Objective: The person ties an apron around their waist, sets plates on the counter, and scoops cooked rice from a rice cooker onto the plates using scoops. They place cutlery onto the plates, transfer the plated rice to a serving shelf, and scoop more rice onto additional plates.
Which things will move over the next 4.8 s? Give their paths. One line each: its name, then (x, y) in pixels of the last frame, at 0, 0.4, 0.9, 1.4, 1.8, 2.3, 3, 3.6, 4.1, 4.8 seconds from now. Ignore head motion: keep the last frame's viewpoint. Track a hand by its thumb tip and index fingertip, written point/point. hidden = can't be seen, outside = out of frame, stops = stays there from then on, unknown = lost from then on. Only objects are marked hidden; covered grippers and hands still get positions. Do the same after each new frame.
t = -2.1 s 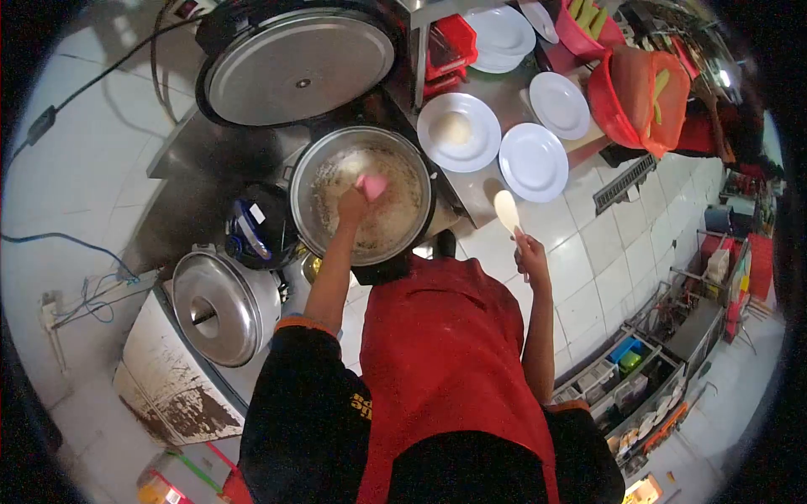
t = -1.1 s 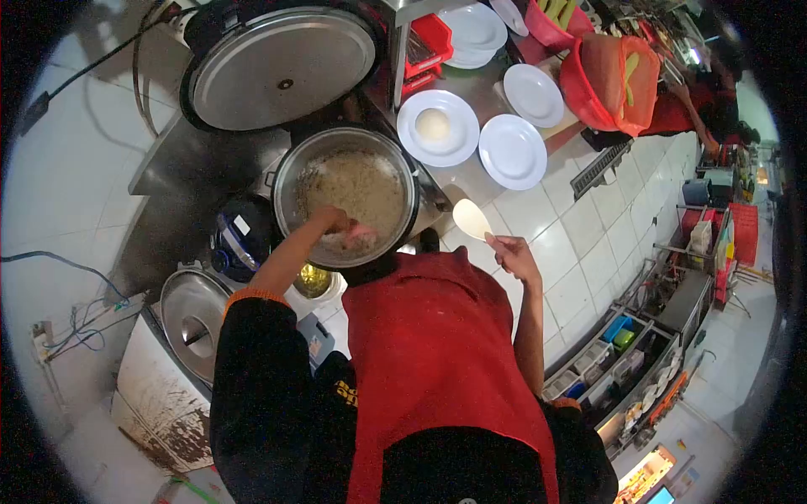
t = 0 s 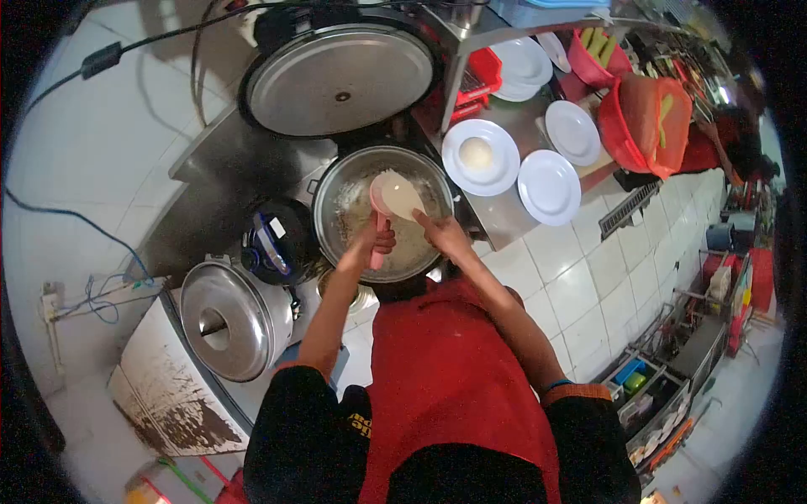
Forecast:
pink rice scoop: (381, 202) (370, 222) (366, 222) (373, 209) (361, 215) (381, 217) (433, 214) (551, 180) (374, 191) (386, 244)
cream rice paddle: (402, 198) (380, 205) (371, 206) (371, 197) (372, 210) (382, 180) (490, 170) (606, 222) (591, 190) (564, 217)
left hand: (374, 207)/(384, 226) (363, 223)/(377, 245) (356, 222)/(371, 243) (364, 212)/(377, 231) (364, 219)/(368, 240) (374, 225)/(384, 244) (422, 220)/(430, 244) (544, 181)/(531, 184) (372, 200)/(368, 209) (380, 236)/(371, 235)
right hand: (417, 212)/(434, 239) (392, 214)/(416, 239) (384, 217)/(412, 236) (385, 208)/(420, 217) (388, 213)/(424, 218) (392, 195)/(422, 210) (504, 187)/(514, 215) (603, 234)/(595, 254) (585, 207)/(581, 207) (560, 239)/(554, 244)

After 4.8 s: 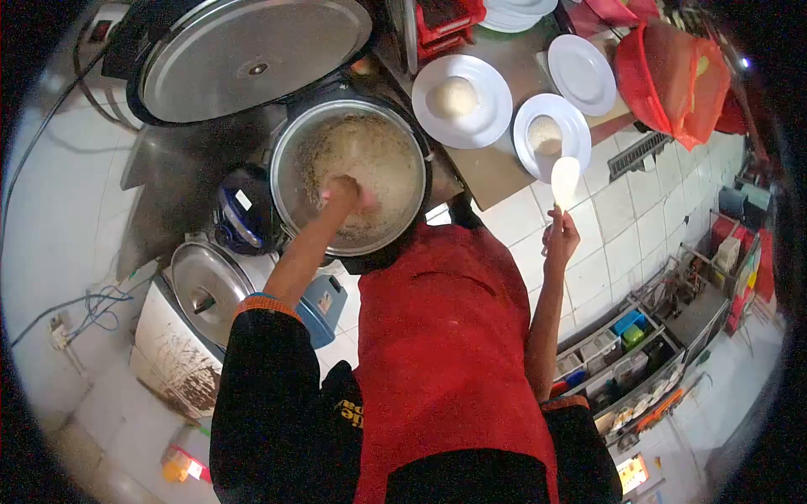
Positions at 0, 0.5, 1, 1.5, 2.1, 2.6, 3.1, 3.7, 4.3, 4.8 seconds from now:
pink rice scoop: (362, 199) (360, 210) (341, 164) (333, 179) (329, 176) (324, 179) (326, 177) (323, 179) (374, 182) (580, 73)
cream rice paddle: (565, 183) (514, 179) (353, 150) (331, 165) (326, 156) (314, 164) (310, 174) (318, 177) (452, 134) (621, 238)
left hand: (354, 191)/(345, 190) (350, 201)/(335, 202) (331, 159)/(337, 187) (329, 187)/(349, 200) (325, 180)/(345, 192) (325, 186)/(343, 201) (321, 188)/(340, 201) (324, 193)/(342, 208) (371, 192)/(379, 215) (575, 79)/(562, 87)
right hand: (558, 209)/(551, 213) (518, 210)/(512, 215) (377, 163)/(400, 189) (346, 176)/(376, 196) (342, 166)/(370, 186) (334, 170)/(370, 187) (334, 174)/(373, 181) (343, 177)/(381, 190) (478, 153)/(487, 184) (623, 252)/(609, 274)

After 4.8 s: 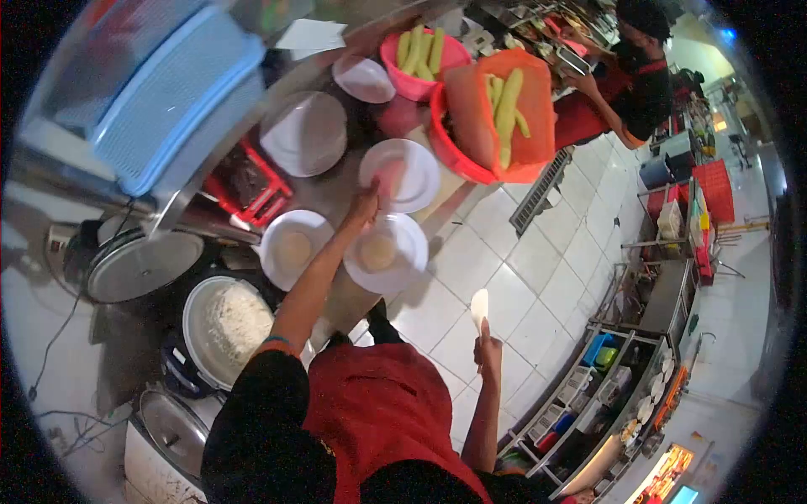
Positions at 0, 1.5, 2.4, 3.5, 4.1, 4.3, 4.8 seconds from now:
pink rice scoop: (388, 179) (239, 343) (251, 295) (241, 317) (253, 298) (207, 314) (193, 355)
cream rice paddle: (480, 310) (333, 109) (370, 299) (356, 302) (359, 284) (343, 263) (342, 251)
white plate: (304, 131) (314, 131) (332, 320) (339, 321) (318, 316) (273, 319) (254, 344)
left hand: (383, 189)/(378, 200) (237, 362)/(253, 363) (268, 313)/(269, 313) (257, 334)/(256, 339) (277, 320)/(270, 314) (238, 329)/(233, 325) (222, 362)/(216, 359)
right hand: (486, 321)/(482, 346) (342, 130)/(353, 135) (368, 319)/(368, 311) (368, 317)/(371, 310) (357, 314)/(360, 311) (338, 290)/(347, 289) (346, 283)/(354, 275)

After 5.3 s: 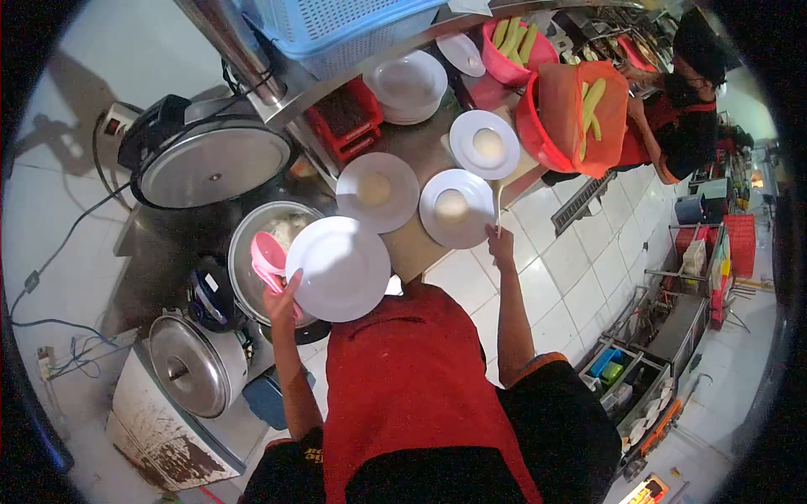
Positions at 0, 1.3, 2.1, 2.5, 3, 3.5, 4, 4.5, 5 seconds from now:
pink rice scoop: (269, 258) (389, 236) (369, 226) (281, 247) (311, 238) (333, 269) (307, 294) (272, 266) (269, 268)
cream rice paddle: (497, 202) (506, 104) (438, 227) (452, 222) (442, 279) (411, 271) (388, 264) (280, 251) (265, 257)
white plate: (456, 208) (482, 145) stops
white plate: (484, 145) (484, 90) stops
white plate: (338, 268) (450, 233) (455, 224) stops
left hand: (299, 275)/(293, 269) (411, 251)/(403, 241) (372, 250)/(365, 250) (278, 262)/(266, 256) (304, 247)/(299, 242) (323, 272)/(321, 265) (289, 295)/(288, 292) (276, 280)/(280, 286) (281, 275)/(284, 282)
right hand: (488, 225)/(488, 236) (490, 107)/(484, 117) (455, 243)/(457, 227) (461, 243)/(463, 233) (449, 299)/(454, 294) (424, 288)/(426, 286) (405, 279)/(405, 283) (300, 257)/(314, 267) (280, 259)/(306, 279)

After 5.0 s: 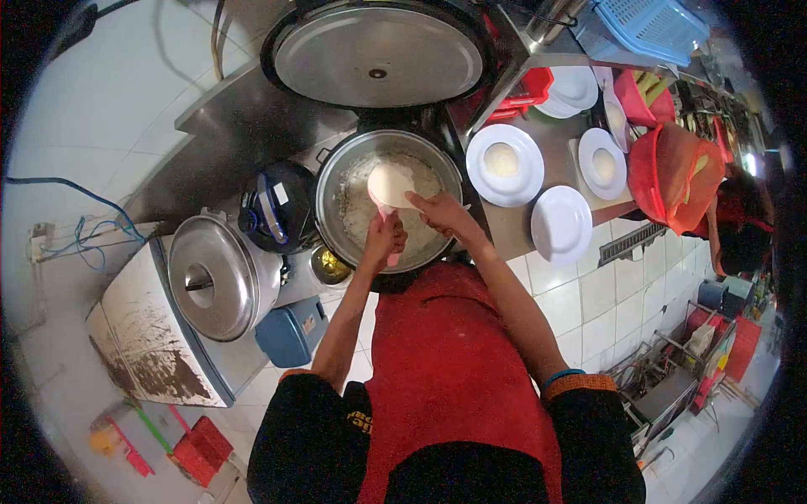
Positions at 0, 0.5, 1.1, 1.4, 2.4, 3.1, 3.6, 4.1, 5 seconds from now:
pink rice scoop: (386, 199) (408, 209) (386, 208) (384, 203) (376, 207) (382, 216) (412, 240) (475, 233) (531, 186)
cream rice paddle: (392, 185) (401, 162) (385, 182) (377, 193) (385, 188) (400, 176) (383, 218) (541, 202) (608, 244)
left hand: (397, 211)/(397, 219) (417, 240)/(409, 234) (409, 233)/(401, 231) (403, 221)/(395, 218) (400, 234)/(391, 233) (391, 247)/(383, 244) (394, 263)/(398, 250) (458, 254)/(460, 248) (536, 207)/(529, 196)
right hand: (411, 194)/(431, 225) (413, 173)/(421, 162) (398, 190)/(422, 207) (393, 204)/(415, 223) (401, 193)/(422, 207) (418, 184)/(437, 200) (407, 204)/(431, 198) (542, 226)/(534, 238) (586, 254)/(588, 256)

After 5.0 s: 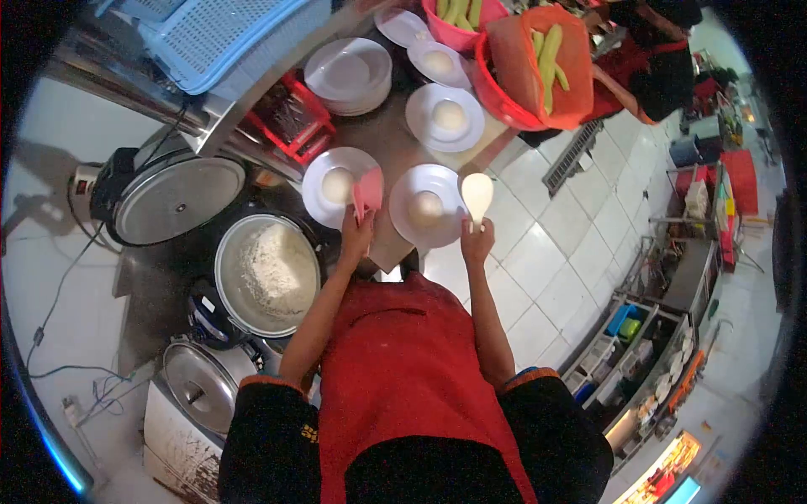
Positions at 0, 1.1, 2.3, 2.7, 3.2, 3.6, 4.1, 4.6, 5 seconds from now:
pink rice scoop: (368, 193) (344, 77) stops
cream rice paddle: (477, 197) (364, 52) stops
bunch of metal spoons: hidden hidden hidden hidden (344, 172) (368, 171) (447, 192) (484, 127) (457, 124)
left hand: (373, 212)/(364, 205) (334, 312)/(331, 302) (323, 350)/(320, 343) (313, 338)/(310, 330) (310, 270)/(310, 260) (360, 266)/(362, 255) (361, 277)/(365, 268) (354, 277)/(357, 268) (342, 290)/(343, 281)
right hand: (467, 217)/(473, 217) (348, 70)/(356, 61) (287, 139)/(290, 120) (306, 142)/(310, 132) (360, 182)/(368, 190) (395, 186)/(398, 187) (471, 211)/(469, 210) (484, 149)/(482, 152) (464, 129)/(468, 125)

